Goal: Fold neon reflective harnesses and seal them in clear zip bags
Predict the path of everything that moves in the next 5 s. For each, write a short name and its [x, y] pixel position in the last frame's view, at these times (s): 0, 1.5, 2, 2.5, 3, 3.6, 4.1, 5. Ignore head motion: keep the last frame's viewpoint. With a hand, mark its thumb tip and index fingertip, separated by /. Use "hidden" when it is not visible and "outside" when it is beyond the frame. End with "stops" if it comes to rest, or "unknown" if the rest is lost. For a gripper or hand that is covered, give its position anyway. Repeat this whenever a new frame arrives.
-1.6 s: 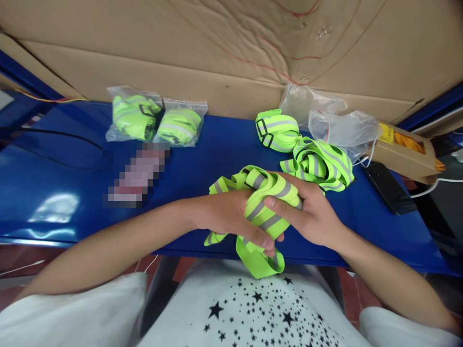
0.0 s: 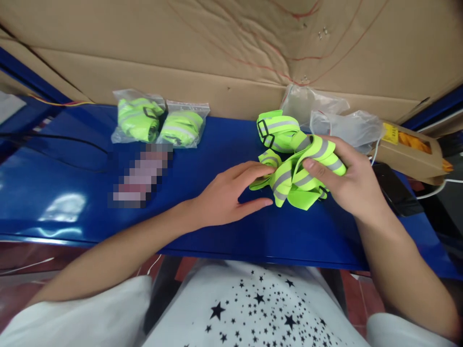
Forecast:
neon reflective harness: [300, 173] [284, 173] [300, 167] [272, 187] [274, 198] [267, 190] [263, 224] [267, 202]
left hand: [271, 203]/[276, 175] [260, 179]/[257, 171] [254, 183]/[262, 170] [283, 229]/[284, 166] [287, 228]/[284, 213] [277, 222]/[275, 209] [262, 287]/[287, 268] [276, 239]/[276, 216]
right hand: [303, 161]/[305, 143] [290, 178]/[295, 142] [307, 159]/[315, 130] [275, 202]/[271, 165] [263, 211]/[268, 163] [268, 194]/[266, 176] [269, 215]/[261, 191] [269, 196]/[267, 179]

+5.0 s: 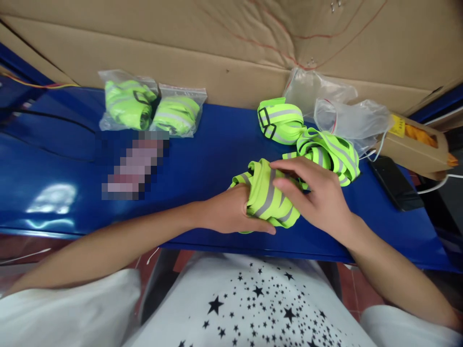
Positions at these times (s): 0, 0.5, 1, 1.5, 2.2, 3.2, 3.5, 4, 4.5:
neon reflective harness: [268, 195] [270, 182] [274, 188] [281, 191] [272, 190] [279, 192] [280, 214] [261, 177] [261, 170]
left hand: [277, 233]/[277, 209] [277, 228]/[282, 209] [279, 208]/[265, 199] [279, 216]/[280, 216] [287, 224]/[287, 195] [273, 208]/[278, 178] [271, 215]/[301, 205] [272, 185]/[266, 155] [268, 175]/[261, 150]
right hand: [271, 189]/[268, 171] [275, 192]/[269, 164] [269, 195]/[272, 171] [285, 159]/[276, 178] [278, 193]/[260, 179] [280, 167]/[269, 183] [265, 184]/[257, 193] [280, 171]/[268, 149] [255, 195]/[276, 145]

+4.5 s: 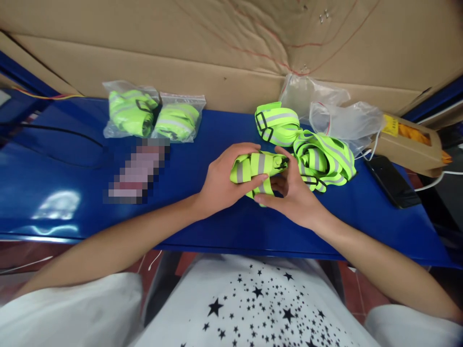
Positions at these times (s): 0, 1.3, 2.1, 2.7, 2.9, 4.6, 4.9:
neon reflective harness: [259, 173] [264, 179] [254, 174] [254, 165] [255, 166] [269, 169] [264, 172]
clear zip bag: [347, 121] [290, 125] [282, 115] [290, 100] [302, 90] [194, 233] [200, 113]
left hand: [266, 177]/[258, 153] [269, 184]/[263, 152] [265, 166]/[256, 157] [261, 169]/[242, 148] [262, 175]/[243, 149] unknown
right hand: [254, 197]/[273, 148] [297, 166]/[290, 166] [280, 176]/[268, 171] [262, 183]/[255, 161] [262, 189]/[251, 160] [270, 198]/[259, 172] [268, 199]/[264, 186]

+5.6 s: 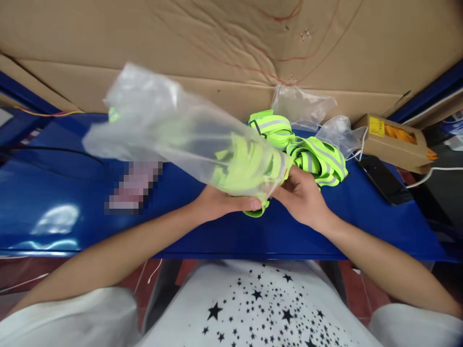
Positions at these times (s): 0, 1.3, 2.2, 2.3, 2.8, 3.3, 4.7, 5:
neon reflective harness: [252, 172] [228, 149] [238, 165] [239, 169] [244, 171] [254, 189] [256, 239] [258, 227]
clear zip bag: [190, 135] [222, 139] [234, 159] [236, 162] [241, 167] [253, 188] [256, 235] [257, 223]
left hand: [262, 207]/[260, 177] [239, 151]/[249, 151] [248, 160]/[253, 170] [250, 161]/[252, 175] [260, 169]/[265, 196] [250, 196]/[256, 162] [266, 183]/[278, 204] [270, 192]/[273, 184]
right hand: [259, 193]/[259, 176] [247, 200]/[250, 164] [261, 182]/[248, 170] [261, 185]/[249, 174] [260, 180]/[252, 180] [268, 183]/[255, 179] [268, 211]/[246, 185] [276, 191]/[267, 176]

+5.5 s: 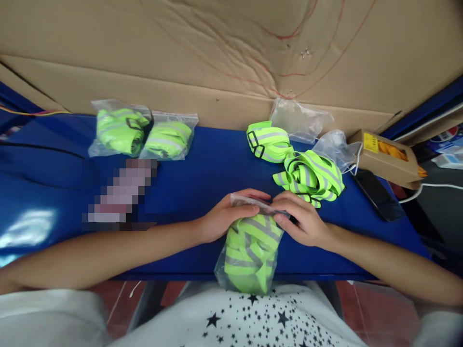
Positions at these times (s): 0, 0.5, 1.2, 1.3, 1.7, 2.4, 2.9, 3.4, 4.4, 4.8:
neon reflective harness: [250, 251] [259, 245] [263, 244] [263, 246] [265, 248] [264, 247] [280, 237] [279, 244] [279, 254] [278, 255]
clear zip bag: [250, 245] [258, 240] [263, 242] [262, 243] [264, 245] [264, 244] [280, 233] [278, 240] [279, 250] [277, 252]
left hand: [264, 210]/[269, 198] [266, 204]/[268, 202] [260, 192]/[274, 201] [264, 203]/[274, 201] [266, 214]/[273, 200] [266, 215]/[273, 202] [259, 192]/[255, 196] [264, 199]/[258, 204] [266, 203]/[258, 207] [266, 207]/[261, 211]
right hand: [275, 218]/[269, 211] [279, 203]/[277, 198] [292, 204]/[297, 215] [290, 206]/[300, 216] [290, 203]/[294, 208] [287, 204]/[295, 208] [304, 199]/[312, 201] [297, 196]/[297, 199] [290, 203]/[291, 207] [288, 207]/[287, 207]

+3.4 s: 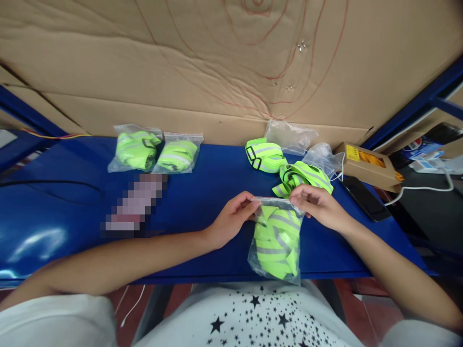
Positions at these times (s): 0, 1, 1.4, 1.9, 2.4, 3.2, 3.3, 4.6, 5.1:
neon reflective harness: [277, 242] [278, 251] [277, 252] [274, 256] [274, 257] [276, 257] [276, 257] [279, 249] [281, 246]
clear zip bag: [276, 239] [277, 248] [276, 250] [274, 252] [274, 254] [276, 254] [276, 254] [279, 246] [281, 242]
left hand: [262, 202]/[257, 208] [264, 205]/[258, 211] [264, 209]/[260, 215] [266, 211]/[261, 218] [269, 216]/[265, 219] [270, 216]/[267, 220] [270, 217]/[267, 220] [264, 206]/[259, 213] [264, 207]/[258, 215]
right hand: [291, 199]/[292, 203] [285, 206]/[286, 209] [283, 209]/[283, 210] [280, 214]/[276, 210] [277, 219]/[275, 220] [272, 218]/[274, 219] [272, 217]/[274, 218] [286, 206]/[287, 212] [287, 204]/[288, 209]

